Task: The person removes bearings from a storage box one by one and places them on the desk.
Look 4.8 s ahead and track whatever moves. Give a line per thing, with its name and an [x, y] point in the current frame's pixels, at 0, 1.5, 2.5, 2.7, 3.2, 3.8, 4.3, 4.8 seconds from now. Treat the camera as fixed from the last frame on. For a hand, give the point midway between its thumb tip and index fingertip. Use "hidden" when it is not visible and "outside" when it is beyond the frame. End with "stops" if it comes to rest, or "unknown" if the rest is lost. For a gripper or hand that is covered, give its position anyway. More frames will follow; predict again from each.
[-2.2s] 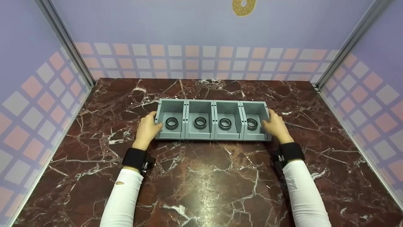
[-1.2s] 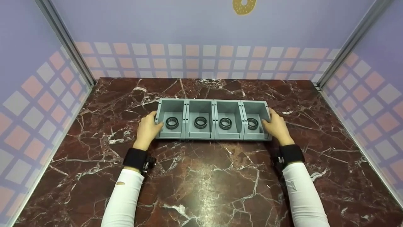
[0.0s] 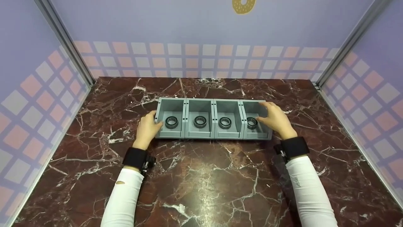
right hand: [256, 108] [246, 116] [246, 119] [246, 120] [246, 121] [246, 121] [247, 119] [247, 116]

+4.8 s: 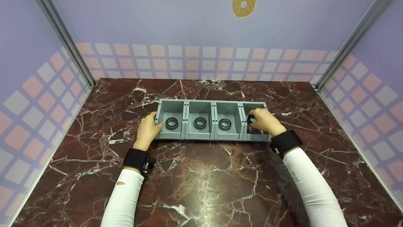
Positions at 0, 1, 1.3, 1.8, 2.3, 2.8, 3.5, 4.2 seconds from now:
black ring bearing: [252, 119] [256, 120] [257, 120] [258, 124] [260, 128] [262, 133] [264, 141] [263, 151]
right hand: [247, 118] [249, 119] [251, 120] [251, 122] [253, 126] [255, 130] [256, 139] [255, 149]

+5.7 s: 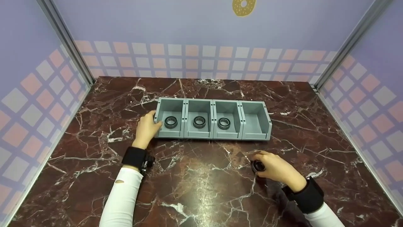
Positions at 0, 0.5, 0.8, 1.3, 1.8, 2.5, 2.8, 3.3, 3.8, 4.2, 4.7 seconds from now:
right hand: [252, 163] [252, 164] [252, 165] [251, 164] [251, 165] [249, 160] [250, 156] [247, 148] [243, 136] [238, 128] [231, 122]

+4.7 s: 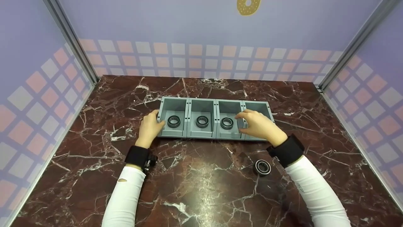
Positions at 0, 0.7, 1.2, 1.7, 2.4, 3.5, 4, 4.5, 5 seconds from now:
right hand: [234, 122] [226, 116] [222, 115] [220, 117] [222, 119] stops

